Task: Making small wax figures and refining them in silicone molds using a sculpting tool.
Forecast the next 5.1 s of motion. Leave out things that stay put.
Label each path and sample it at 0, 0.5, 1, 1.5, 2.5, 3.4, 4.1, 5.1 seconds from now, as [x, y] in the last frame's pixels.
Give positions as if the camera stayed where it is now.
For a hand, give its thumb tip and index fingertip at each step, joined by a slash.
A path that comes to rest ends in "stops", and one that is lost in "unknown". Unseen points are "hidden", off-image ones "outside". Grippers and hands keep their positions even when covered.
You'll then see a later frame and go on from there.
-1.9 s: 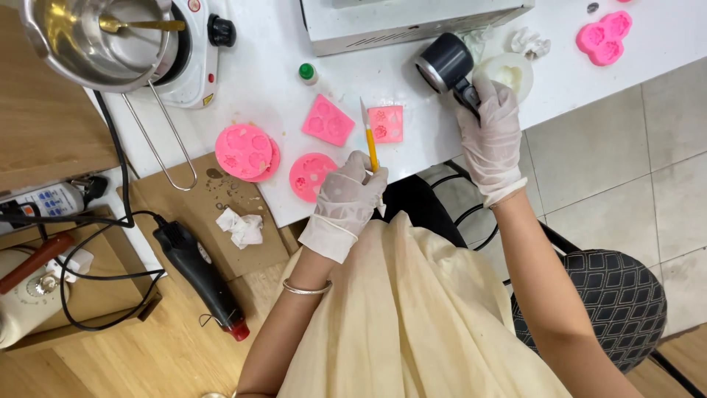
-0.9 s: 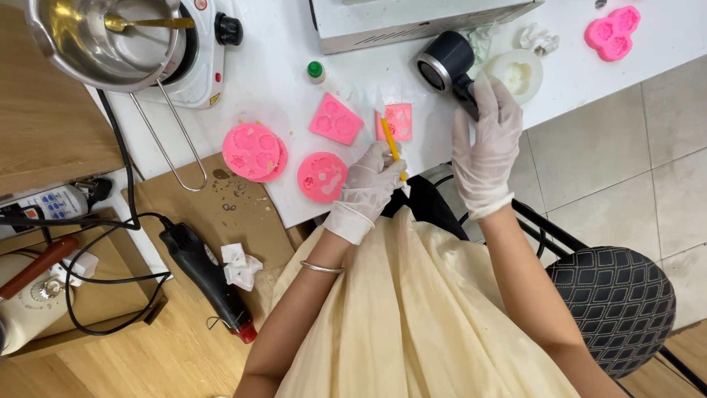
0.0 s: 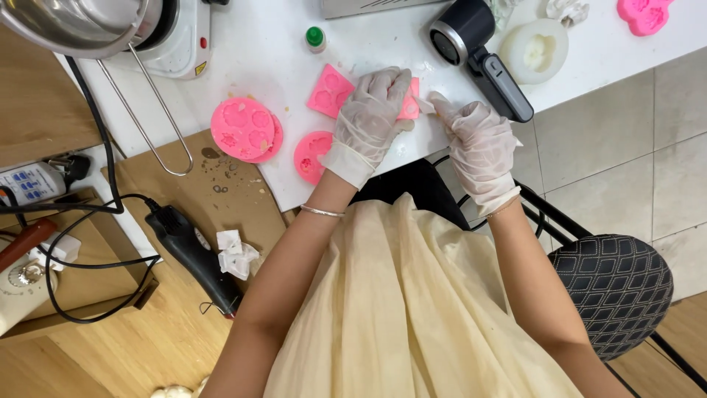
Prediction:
yellow-handled sculpting tool: [455, 119] [523, 91] [454, 116] [450, 118] [449, 124] [444, 129] stops
right hand: [452, 123]/[434, 95] [502, 93]/[535, 61] [445, 123]/[432, 91] [458, 121]/[426, 92] [441, 126]/[423, 98] [433, 131]/[422, 103] [435, 130]/[421, 102] [437, 137]/[422, 106]

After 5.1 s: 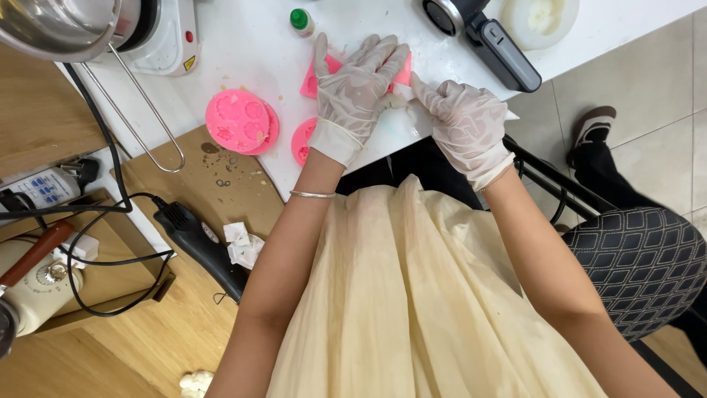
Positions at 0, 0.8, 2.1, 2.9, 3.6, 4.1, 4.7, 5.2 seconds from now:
yellow-handled sculpting tool: [436, 101] [434, 126] [463, 94] [441, 50] [437, 66] [378, 136] [388, 124] [389, 123]
round pink silicone mold with paw print: [305, 143] [305, 143] [305, 143] [305, 143] [305, 143] [314, 147] [316, 142] [324, 140]
left hand: [400, 96]/[403, 44] [388, 107]/[384, 102] [47, 25]/[2, 36] [247, 135]/[233, 116] [341, 167]/[295, 114] [363, 152]/[307, 113] [375, 158]/[330, 114] [375, 160]/[337, 117]
right hand: [433, 106]/[412, 73] [424, 126]/[410, 96] [458, 107]/[459, 79] [410, 59]/[424, 62] [428, 67]/[437, 56] [376, 145]/[365, 118] [383, 133]/[368, 105] [388, 130]/[363, 101]

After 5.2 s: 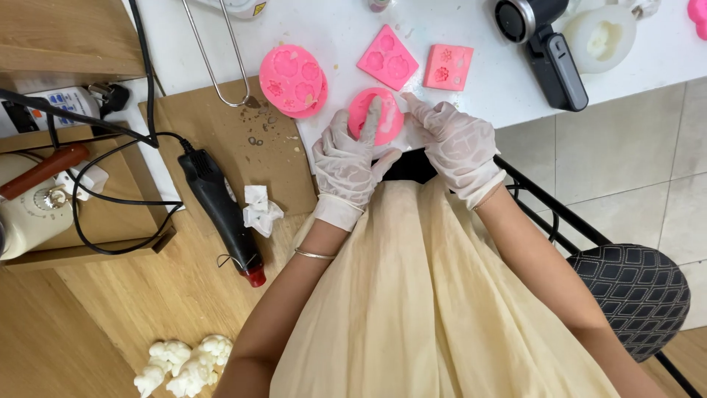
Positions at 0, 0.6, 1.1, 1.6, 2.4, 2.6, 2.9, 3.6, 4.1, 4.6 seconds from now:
yellow-handled sculpting tool: [425, 119] [430, 112] [426, 113] [423, 116] [415, 115] [415, 115] [413, 118] [446, 118] [447, 117] [438, 122]
left hand: [396, 155]/[374, 103] [395, 154]/[374, 102] [395, 153]/[373, 102] [396, 153]/[374, 101] [397, 153]/[374, 99] [397, 152]/[375, 99] [398, 151]/[374, 100] [391, 105]/[378, 99] outside [376, 117]/[352, 74]
right hand: [421, 127]/[406, 93] [415, 116]/[401, 91] [417, 119]/[401, 90] [417, 121]/[405, 90] [416, 123]/[403, 96] [412, 124]/[401, 95] [411, 127]/[401, 97] [436, 122]/[437, 99] [442, 119]/[442, 100] [426, 124]/[418, 103]

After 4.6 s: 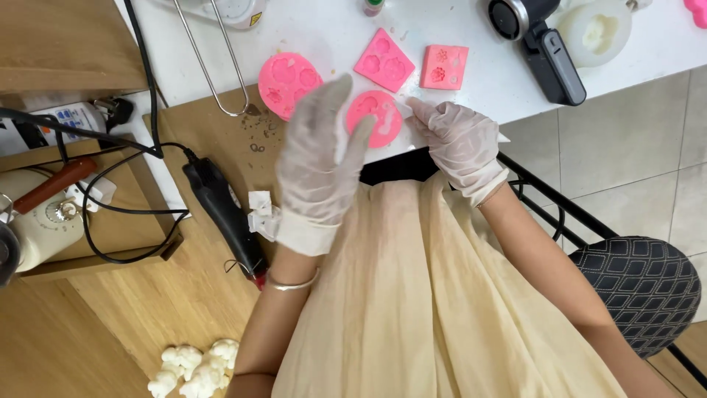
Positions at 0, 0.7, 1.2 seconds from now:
left hand: [367, 118]/[340, 78] [381, 145]/[370, 94] [380, 143]/[371, 92]

